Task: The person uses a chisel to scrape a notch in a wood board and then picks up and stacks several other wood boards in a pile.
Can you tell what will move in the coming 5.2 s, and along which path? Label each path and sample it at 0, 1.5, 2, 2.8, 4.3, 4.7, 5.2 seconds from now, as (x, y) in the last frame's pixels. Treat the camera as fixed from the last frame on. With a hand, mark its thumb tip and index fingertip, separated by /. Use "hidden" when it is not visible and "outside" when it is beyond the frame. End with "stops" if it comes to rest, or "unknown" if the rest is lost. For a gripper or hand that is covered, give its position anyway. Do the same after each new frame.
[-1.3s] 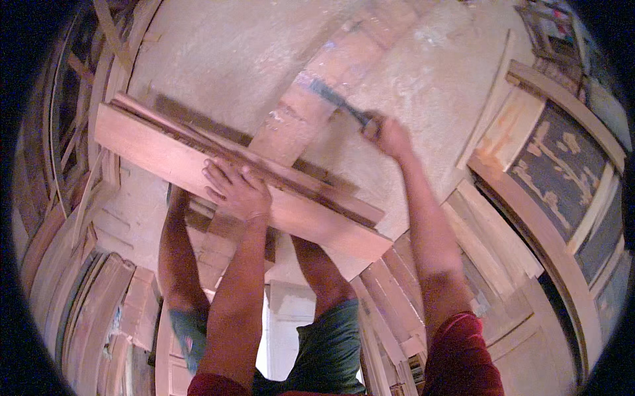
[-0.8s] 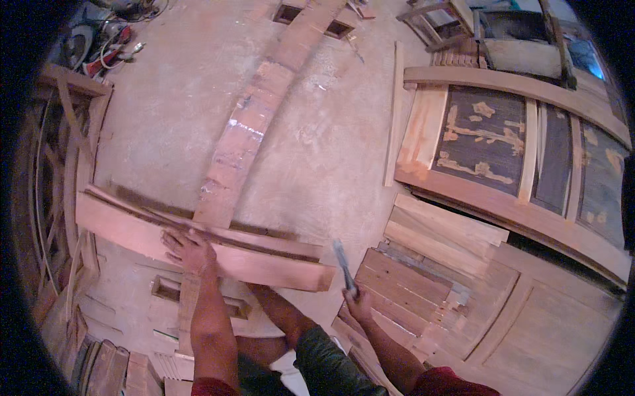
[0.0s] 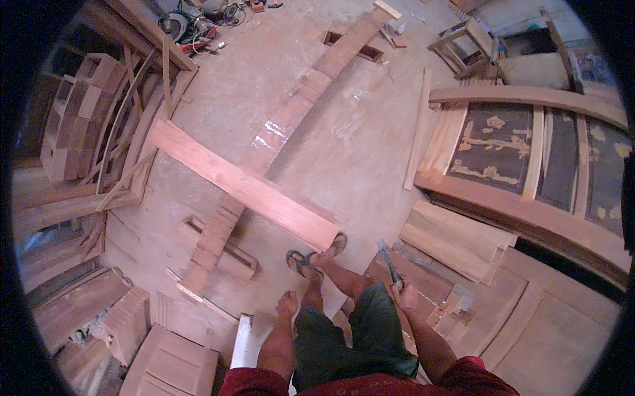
metal chisel with dark handle: (391, 267) (323, 95) (321, 93) (319, 92) (296, 90) (304, 103) (288, 115)
left hand: (292, 289)/(287, 291) (226, 179)/(208, 178) stops
right hand: (392, 285)/(399, 279) (338, 103)/(332, 96) (334, 98)/(329, 92) (330, 97)/(324, 90) (308, 95)/(303, 89) (323, 102)/(312, 99) (308, 102)/(298, 103)

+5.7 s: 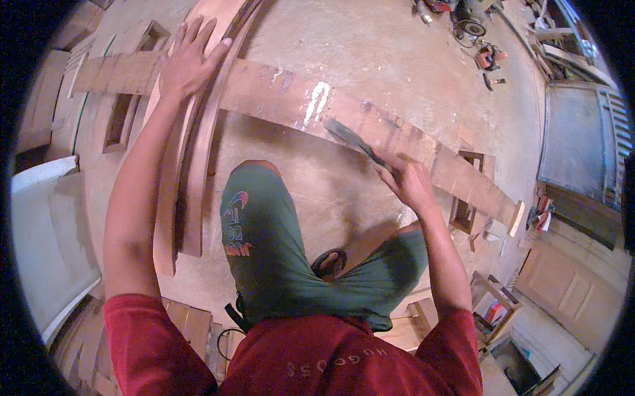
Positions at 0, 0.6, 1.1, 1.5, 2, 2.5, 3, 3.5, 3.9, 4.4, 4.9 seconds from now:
metal chisel with dark handle: (361, 147) (319, 110) (307, 101) (297, 80) (296, 100) (306, 138) (284, 125) (260, 121) (357, 192) (381, 235) (456, 253)
right hand: (381, 167)/(376, 147) (348, 133)/(345, 114) (323, 119)/(323, 101) (317, 102)/(318, 86) (318, 122)/(316, 104) (324, 157)/(322, 136) (307, 155)/(306, 134) (276, 139)/(278, 120) (368, 222)/(373, 205) (381, 267)/(387, 255) (442, 278)/(449, 269)

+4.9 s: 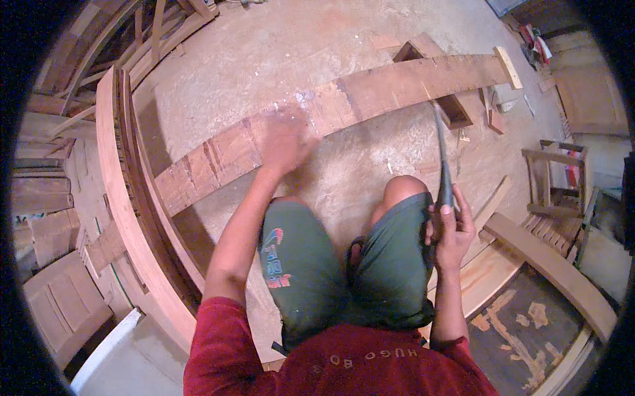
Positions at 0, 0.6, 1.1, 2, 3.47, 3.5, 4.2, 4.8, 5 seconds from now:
metal chisel with dark handle: (443, 163) (465, 165) (453, 161) (450, 110) (417, 112) (419, 108) (415, 110) (412, 104) (411, 100)
left hand: (307, 144)/(297, 121) (340, 160)/(341, 136) (329, 137)/(316, 104) (310, 117)/(299, 93) (315, 116)/(303, 93) stops
right hand: (445, 205)/(453, 186) (464, 198)/(471, 183) (449, 192)/(455, 177) (450, 123)/(450, 115) (422, 135)/(422, 125) (423, 130)/(422, 118) (420, 136)/(421, 126) (420, 128)/(422, 118) (418, 126)/(420, 116)

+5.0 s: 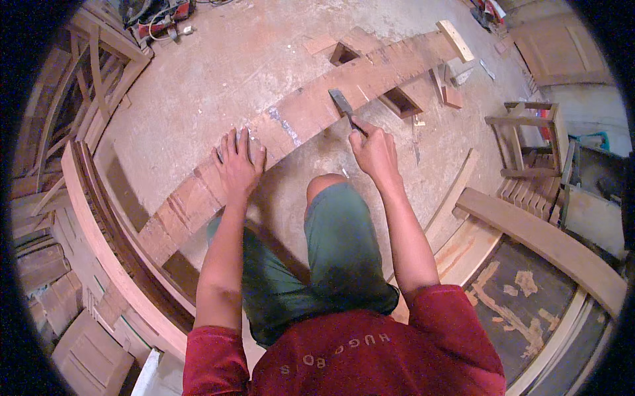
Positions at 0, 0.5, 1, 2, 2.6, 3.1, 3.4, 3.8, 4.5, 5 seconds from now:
metal chisel with dark handle: (346, 112) (359, 120) (354, 111) (357, 121) (363, 108) (392, 213) (387, 222) (395, 240) (397, 262) (422, 253)
right hand: (357, 138)/(359, 125) (364, 139)/(368, 128) (352, 127)/(357, 120) (352, 136)/(359, 126) (361, 117)/(367, 111) (384, 231)/(391, 225) (382, 242)/(390, 233) (386, 258)/(396, 251) (388, 279)/(393, 277) (410, 264)/(414, 265)

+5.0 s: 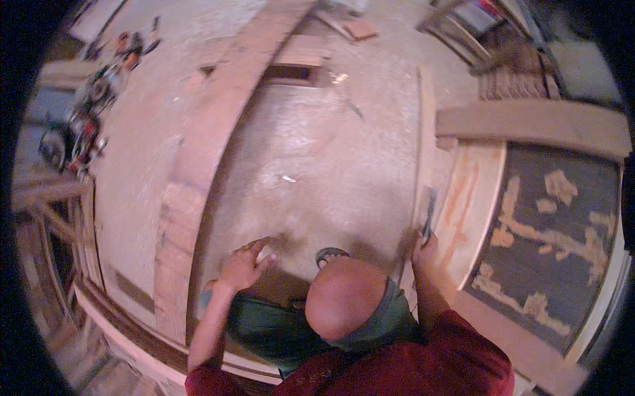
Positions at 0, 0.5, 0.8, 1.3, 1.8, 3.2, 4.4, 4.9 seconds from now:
metal chisel with dark handle: (430, 216) hidden hidden hidden hidden hidden (420, 242) (420, 242)
long pale wood board: (159, 362) (159, 362) (159, 362) (159, 362) (159, 362) (159, 362) (155, 343) outside
left hand: (276, 256)/(269, 239) (253, 271)/(237, 256) (239, 297)/(218, 282) (291, 324)/(274, 311) outside (87, 341)/(99, 334) (161, 347)/(180, 347) outside
right hand: (419, 234)/(427, 232) (374, 201)/(382, 194) (319, 192)/(322, 177) (298, 282)/(294, 269) (308, 320)/(300, 297) (36, 233)/(39, 228) (85, 271)/(84, 258) (92, 339)/(94, 332)

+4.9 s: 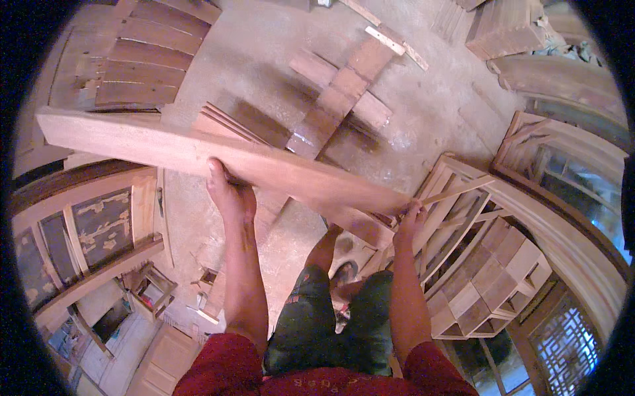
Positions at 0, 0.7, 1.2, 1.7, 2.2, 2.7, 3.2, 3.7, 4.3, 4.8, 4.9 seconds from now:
long pale wood board: (253, 166) (363, 46) (378, 137) (382, 82) (387, 70) (390, 61) (379, 57) stops
long pinkish wood board: (233, 139) (233, 139) (233, 139) (233, 139) (233, 139) (304, 162) (288, 164) (259, 90) (381, 79) (383, 81) (357, 106)
left hand: (211, 161)/(219, 148) (375, 29)/(363, 9) (385, 151)/(387, 149) (374, 110)/(376, 94) (306, 184)/(285, 184) (299, 183)/(273, 195) (293, 182)/(277, 193) (264, 74)/(244, 71) (345, 115)/(360, 103) (339, 108)/(326, 107) (334, 102)/(325, 105)
right hand: (414, 202)/(416, 200) (448, 176)/(463, 155) (454, 204)/(453, 173) (422, 134)/(437, 113) (425, 118)/(441, 97) (428, 115)/(444, 93) (415, 119)/(418, 97) (453, 75)/(455, 61) (457, 174)/(447, 179) (453, 174)/(441, 172) (448, 170)/(436, 169)

